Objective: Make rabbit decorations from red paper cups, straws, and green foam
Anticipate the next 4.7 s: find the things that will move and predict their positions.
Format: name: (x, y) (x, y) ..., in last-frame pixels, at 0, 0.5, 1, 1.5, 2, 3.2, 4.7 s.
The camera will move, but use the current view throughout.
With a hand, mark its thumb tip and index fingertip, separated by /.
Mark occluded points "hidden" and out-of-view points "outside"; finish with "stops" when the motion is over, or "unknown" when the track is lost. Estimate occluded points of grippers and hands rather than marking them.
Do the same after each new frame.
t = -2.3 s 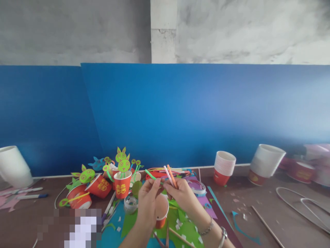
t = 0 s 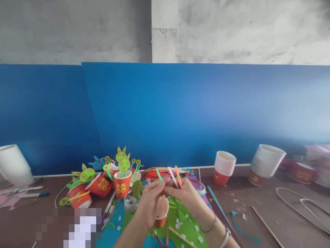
green straw: (160, 176) (159, 178) (158, 178) (160, 179) (157, 178) (148, 173) (137, 181)
orange straw: (178, 177) (176, 181) (177, 180) (175, 182) (176, 182) (180, 184) hidden
white straw: (173, 177) (169, 180) (171, 178) (170, 181) (170, 179) (172, 172) (171, 165)
left hand: (165, 181)/(168, 181) (164, 179)/(166, 182) (161, 177)/(164, 177) (166, 179)/(166, 187) (162, 178)/(160, 184) (156, 174)/(159, 178) (139, 166)/(140, 169)
right hand: (162, 187)/(166, 196) (164, 190)/(166, 198) (165, 188)/(171, 196) (167, 191)/(175, 197) (166, 191)/(169, 197) (168, 176)/(163, 185) (176, 170)/(176, 167)

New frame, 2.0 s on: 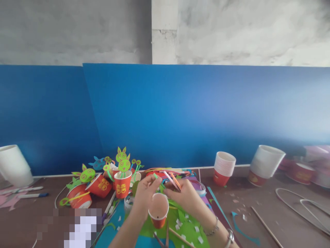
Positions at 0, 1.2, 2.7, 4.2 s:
green straw: (157, 178) (148, 174) (138, 181) (138, 181)
orange straw: (176, 182) (180, 184) hidden (181, 161)
white straw: (170, 179) (172, 172) (170, 165) hidden
left hand: (162, 178)/(160, 184) (156, 174)/(159, 178) (139, 166)/(140, 170) (140, 166)/(142, 170)
right hand: (166, 191)/(169, 197) (168, 176)/(163, 186) (176, 170)/(176, 167) (175, 168)/(175, 167)

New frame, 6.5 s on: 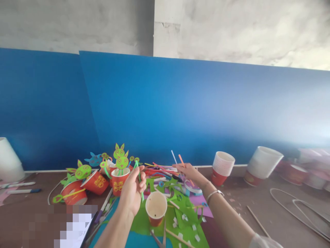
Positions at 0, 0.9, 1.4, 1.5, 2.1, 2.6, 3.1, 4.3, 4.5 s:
green straw: (140, 180) (152, 187) (149, 179) (147, 177) (149, 183) (151, 186) stops
orange straw: (182, 161) (174, 184) (164, 187) (162, 183) (157, 178) (158, 178) (159, 180) (158, 179) (157, 176)
white straw: (175, 158) (153, 193) (148, 178) (146, 176) (148, 181) stops
left hand: (141, 166)/(143, 168) (156, 173)/(155, 176) (161, 174)/(159, 180) (158, 173)/(157, 180) (161, 175)/(162, 180) (163, 178)/(163, 180) (161, 175)/(160, 178) (161, 176)/(162, 179) (162, 176)/(163, 180)
right hand: (176, 166)/(173, 170) (162, 182)/(162, 190) unknown

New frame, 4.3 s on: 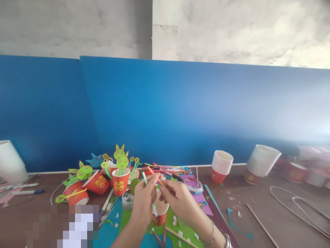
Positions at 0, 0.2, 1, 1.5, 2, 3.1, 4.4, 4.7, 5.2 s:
green straw: (147, 185) (149, 185) (150, 184) (148, 183) (147, 183) (148, 184) (161, 190) (160, 191) (162, 183)
orange straw: (157, 178) (156, 175) (156, 175) (154, 171) (152, 173) (150, 174) (175, 211) (175, 188) (165, 196)
white straw: (145, 180) (147, 181) (148, 182) (146, 179) (145, 182) (146, 181) (158, 198) (158, 194) (159, 198)
left hand: (160, 175)/(161, 177) (160, 174)/(162, 178) (164, 178)/(165, 181) (159, 174)/(162, 177) (163, 178)/(164, 180) (161, 175)/(158, 186) (178, 196)/(173, 201) (162, 177)/(170, 181) (166, 180)/(169, 183)
right hand: (160, 185)/(159, 197) (162, 183)/(161, 197) (162, 184)/(164, 200) (162, 184)/(160, 198) (161, 186)/(161, 201) (164, 183)/(160, 191) (166, 183)/(166, 188) (171, 177)/(172, 181) (165, 184)/(162, 189)

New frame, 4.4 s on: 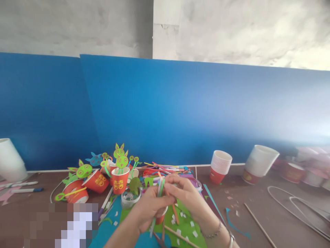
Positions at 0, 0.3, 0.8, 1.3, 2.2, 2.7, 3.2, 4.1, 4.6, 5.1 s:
green straw: (160, 189) (159, 190) (161, 182) (162, 194) (172, 187) (166, 181) (166, 184) (166, 194) (165, 211) (164, 202)
orange straw: (174, 209) (174, 187) (165, 195) (168, 198) (173, 195) (168, 182) (167, 194) (165, 221) (167, 229) (166, 213)
white straw: (157, 196) (157, 193) (158, 197) (160, 197) (153, 189) hidden hidden (163, 203) (163, 213) (162, 221)
left hand: (177, 195)/(172, 200) (161, 176)/(169, 180) (165, 180)/(168, 182) (166, 180)/(170, 179) (159, 174)/(161, 173) unknown
right hand: (165, 182)/(165, 187) (171, 176)/(172, 181) (165, 183)/(162, 188) (166, 183)/(165, 187) (171, 182)/(170, 183) (162, 186)/(165, 188) (167, 191)/(169, 200) (166, 188)/(161, 190) (165, 193)/(168, 203) (167, 188)/(169, 202)

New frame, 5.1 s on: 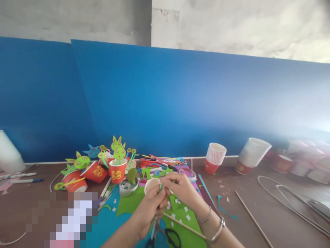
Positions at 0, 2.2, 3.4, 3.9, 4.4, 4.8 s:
green straw: (160, 189) (114, 163) (119, 172) (141, 173) (123, 182) (140, 172)
orange straw: (161, 200) (118, 157) (123, 164) (144, 172) (126, 183) (144, 170)
white straw: (157, 207) (110, 188) (117, 193) (120, 198) (122, 203) (133, 204)
small clear tape roll: (127, 187) hidden hidden hidden hidden (158, 184)
left hand: (167, 186)/(167, 194) (125, 157)/(126, 162) (131, 160)/(133, 166) (149, 172)/(150, 181) (136, 166)/(138, 172) (149, 170)/(149, 177)
right hand: (162, 177)/(164, 189) (123, 205)/(118, 207) (120, 198)/(118, 188) (126, 180)/(115, 177) unknown

